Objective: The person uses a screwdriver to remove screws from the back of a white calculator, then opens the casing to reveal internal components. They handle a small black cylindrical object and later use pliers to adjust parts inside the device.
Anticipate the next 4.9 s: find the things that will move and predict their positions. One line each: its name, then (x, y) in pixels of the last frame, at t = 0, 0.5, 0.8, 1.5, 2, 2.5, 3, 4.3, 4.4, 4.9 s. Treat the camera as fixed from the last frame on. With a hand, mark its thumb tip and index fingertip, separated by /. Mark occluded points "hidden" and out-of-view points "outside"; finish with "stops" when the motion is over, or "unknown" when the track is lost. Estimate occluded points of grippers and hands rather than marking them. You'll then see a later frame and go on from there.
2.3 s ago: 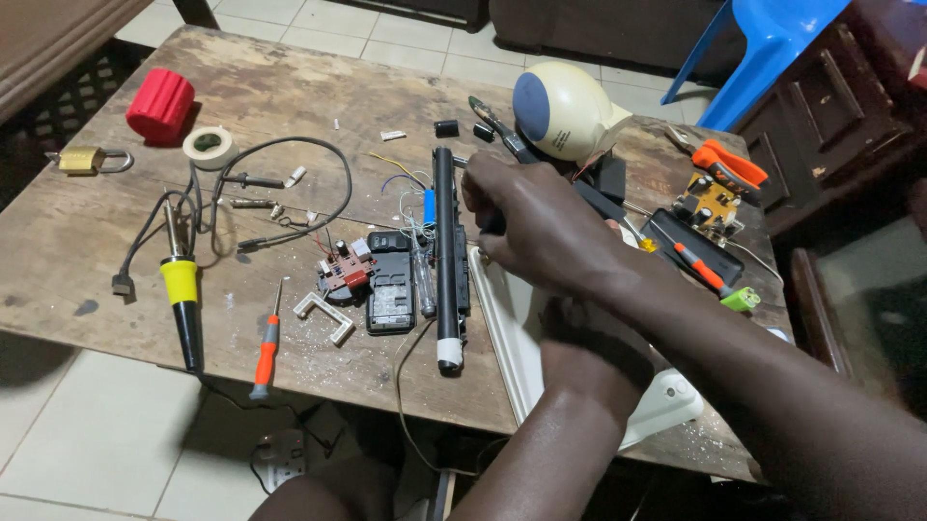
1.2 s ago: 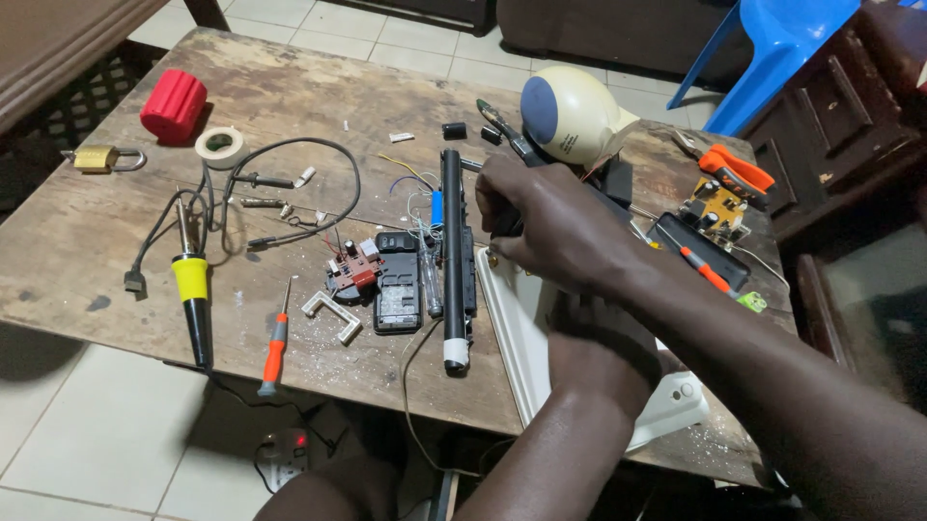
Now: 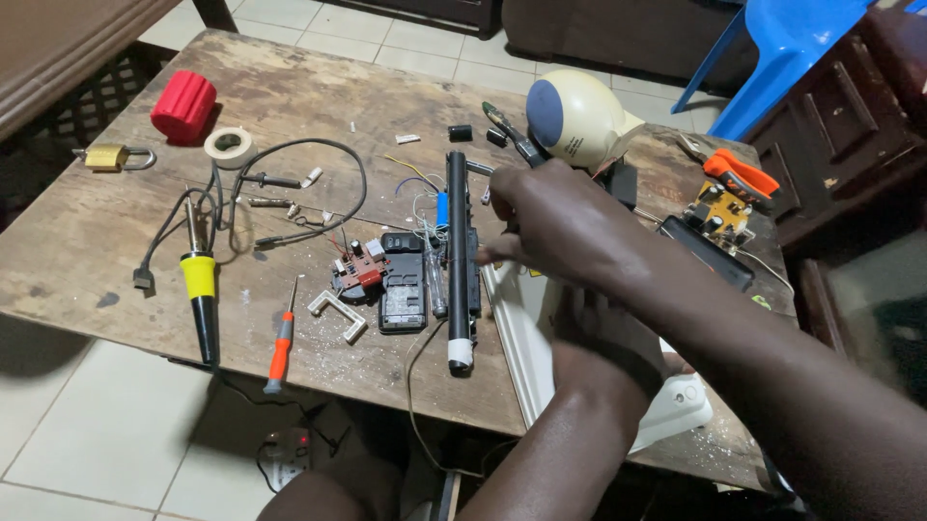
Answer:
white desk phone with keypad: (558, 350) (554, 352) (609, 351) (598, 339) (601, 334) (606, 330) (564, 334) (584, 339) (581, 338) (591, 318)
black-handled screwdriver: (511, 224) (504, 220) (513, 220) (502, 217) (553, 197) (769, 279) (896, 341) (840, 357) stops
left hand: (705, 369)/(635, 312) (712, 372)/(631, 294) (621, 388)/(629, 348) (490, 253)/(498, 237) (497, 250)/(503, 238) (588, 312)/(565, 235) (596, 316)/(551, 229) (555, 323)/(482, 294) (557, 300)/(485, 293) (521, 266)/(516, 250)
right hand: (491, 253)/(503, 229) (482, 240)/(499, 205) (503, 233)/(492, 205) (509, 231)/(498, 196) (548, 217)/(568, 176) (702, 284)/(735, 278) (720, 301)/(756, 310) (654, 302)/(646, 300) (640, 317)/(645, 295) (619, 354)/(648, 278)

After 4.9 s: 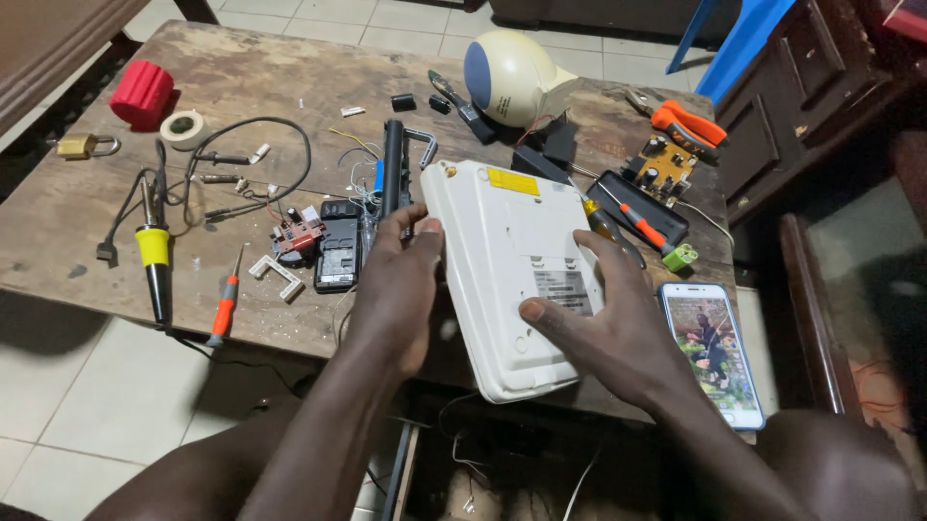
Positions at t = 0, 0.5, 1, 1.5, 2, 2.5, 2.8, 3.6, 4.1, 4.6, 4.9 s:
white desk phone with keypad: (510, 275) (552, 270) (587, 264) (561, 275) (535, 281) (533, 294) (541, 293) (547, 290) (577, 304) (601, 321) (596, 318)
left hand: (429, 224)/(433, 210) (542, 220)/(468, 131) (605, 188)/(538, 121) (538, 205)/(496, 176) (461, 209)/(428, 179) (439, 219)/(442, 193) (432, 206)/(452, 184) (424, 196)/(471, 183) (475, 194)/(519, 184) (498, 208)/(569, 187) (492, 213)/(559, 188)
right hand: (527, 308)/(576, 234) (639, 313)/(529, 249) (649, 242)/(576, 221) (630, 237)/(570, 240) (623, 249)/(614, 210) (587, 258)/(597, 246) (609, 227)/(609, 245) (622, 198)/(623, 237) (582, 250)/(649, 163) (594, 235)/(655, 152) (601, 235)/(633, 174)

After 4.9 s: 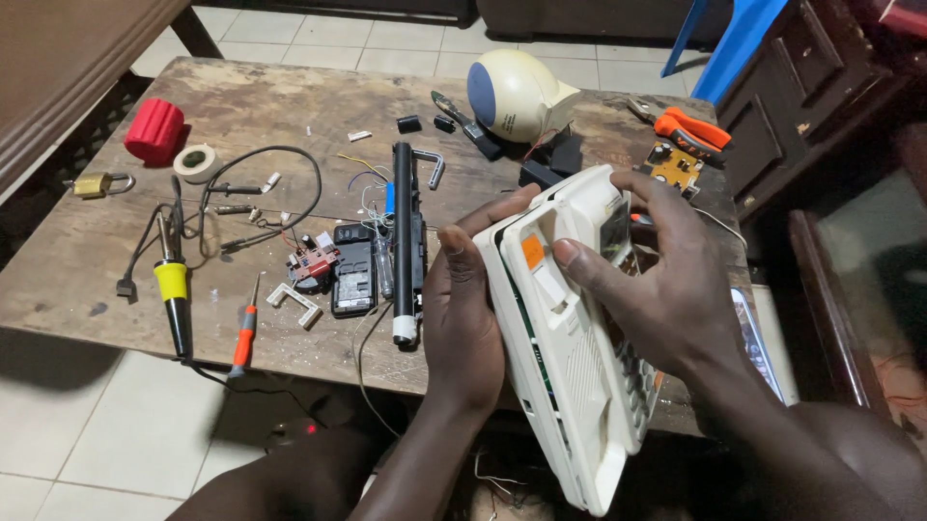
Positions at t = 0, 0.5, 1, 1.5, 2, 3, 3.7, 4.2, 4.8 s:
white desk phone with keypad: (568, 330) (571, 323) (563, 312) (572, 304) (597, 289) (595, 269) (612, 246) (603, 241) (551, 248)
left hand: (453, 235)/(525, 204) (460, 228)/(509, 213) (442, 230)/(488, 222) (454, 245)/(495, 229) (504, 272)/(533, 234) (548, 280)/(528, 189) (587, 268)/(549, 199) (560, 261)/(532, 169) (493, 227)/(460, 165)
right hand: (569, 248)/(600, 185) (561, 258)/(630, 178) (550, 270)/(639, 149) (568, 276)/(663, 135) (595, 287)/(683, 131) (635, 255)/(690, 118) (649, 217)/(713, 106) (631, 220)/(716, 104) (560, 336)/(656, 183)

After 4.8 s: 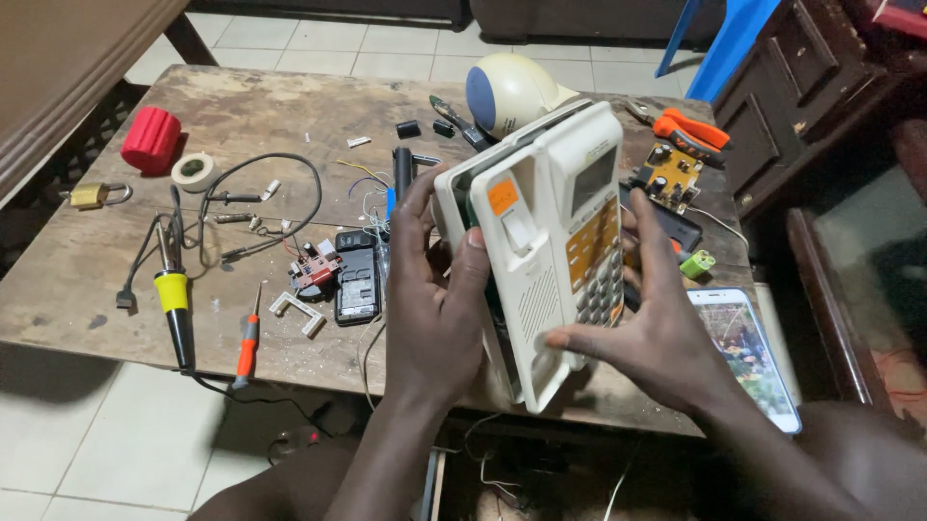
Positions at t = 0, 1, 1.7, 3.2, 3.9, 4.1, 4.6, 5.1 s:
white desk phone with keypad: (536, 253) (534, 251) (548, 268) (543, 273) (542, 263) (548, 252) (550, 291) (561, 290)
left hand: (476, 235)/(443, 173) (439, 215)/(407, 167) (449, 210)/(417, 154) (461, 205)/(417, 146) (410, 199)/(391, 176) (404, 201)/(393, 183) (406, 251)/(420, 228) (438, 249)/(444, 230)
right hand: (548, 341)/(641, 186) (586, 320)/(625, 200) (648, 280)/(635, 196) (662, 250)/(624, 219) (642, 245)/(643, 191) (643, 243)/(645, 193) (697, 228)/(666, 191) (724, 225)/(696, 183)

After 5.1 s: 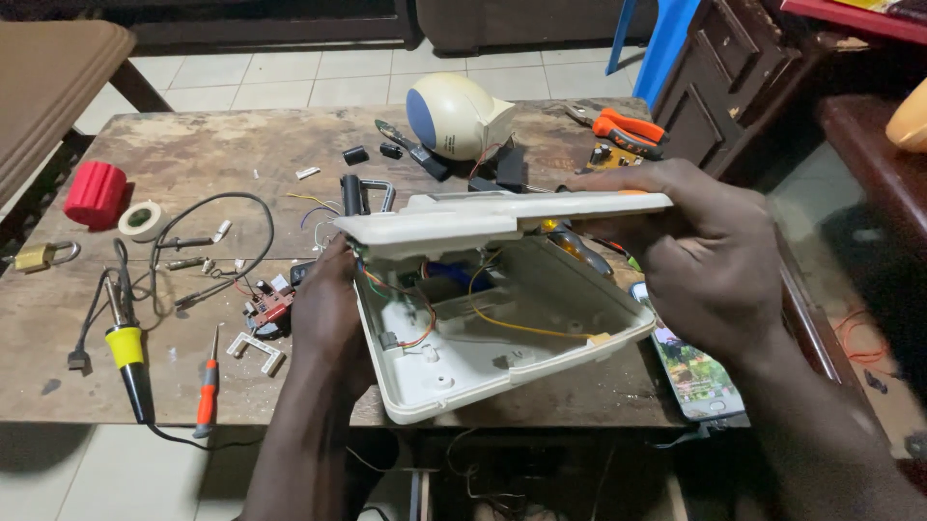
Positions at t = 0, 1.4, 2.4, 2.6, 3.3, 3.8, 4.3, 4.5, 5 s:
white desk phone with keypad: (492, 297) (497, 294) (484, 287) (476, 305) (494, 299) (505, 290) (472, 281) (471, 276) (431, 326)
left hand: (376, 270)/(385, 250) (374, 262)/(376, 237) (328, 254)/(343, 224) (328, 270)/(345, 252) (353, 274)/(378, 286) (359, 280)/(382, 245) (340, 281)/(356, 243) (319, 253)/(365, 251) (286, 229)/(363, 218)
right hand: (622, 219)/(590, 183) (624, 236)/(612, 210) (587, 273)/(587, 238) (566, 316)/(568, 257) (647, 291)/(604, 250) (579, 295)/(569, 212) (539, 362)/(541, 272) (548, 361)/(551, 289) (488, 419)/(475, 374)

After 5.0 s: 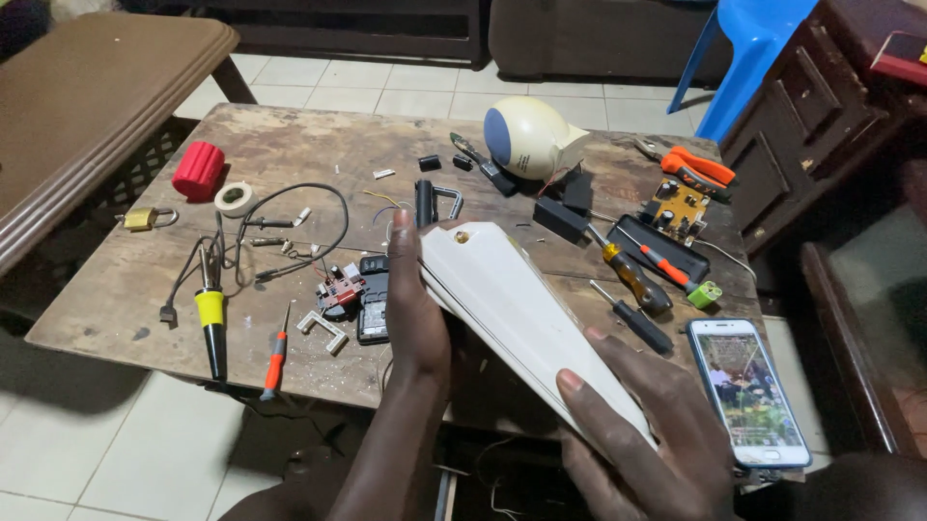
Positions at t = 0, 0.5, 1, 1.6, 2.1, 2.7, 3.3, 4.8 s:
white desk phone with keypad: (521, 326) (510, 325) (505, 326) (497, 345) (501, 346) (504, 309) (482, 340) (528, 371)
orange-handled pliers: (690, 166) (690, 166) (690, 166) (690, 166) (690, 166) (690, 166) (690, 166) (793, 170)
left hand: (398, 220)/(462, 219) (427, 248)/(446, 237) (421, 246)/(428, 244) (398, 266)/(397, 274) (394, 264)/(394, 279) (418, 226)/(434, 220) (347, 231)/(418, 229) (424, 224)/(467, 236)
right hand: (569, 420)/(567, 375) (534, 411)/(541, 362) (523, 407)/(525, 362) (492, 423)/(492, 395) (481, 428)/(480, 403) (530, 394)/(541, 363) (610, 491)/(549, 414) (869, 187)/(868, 169)

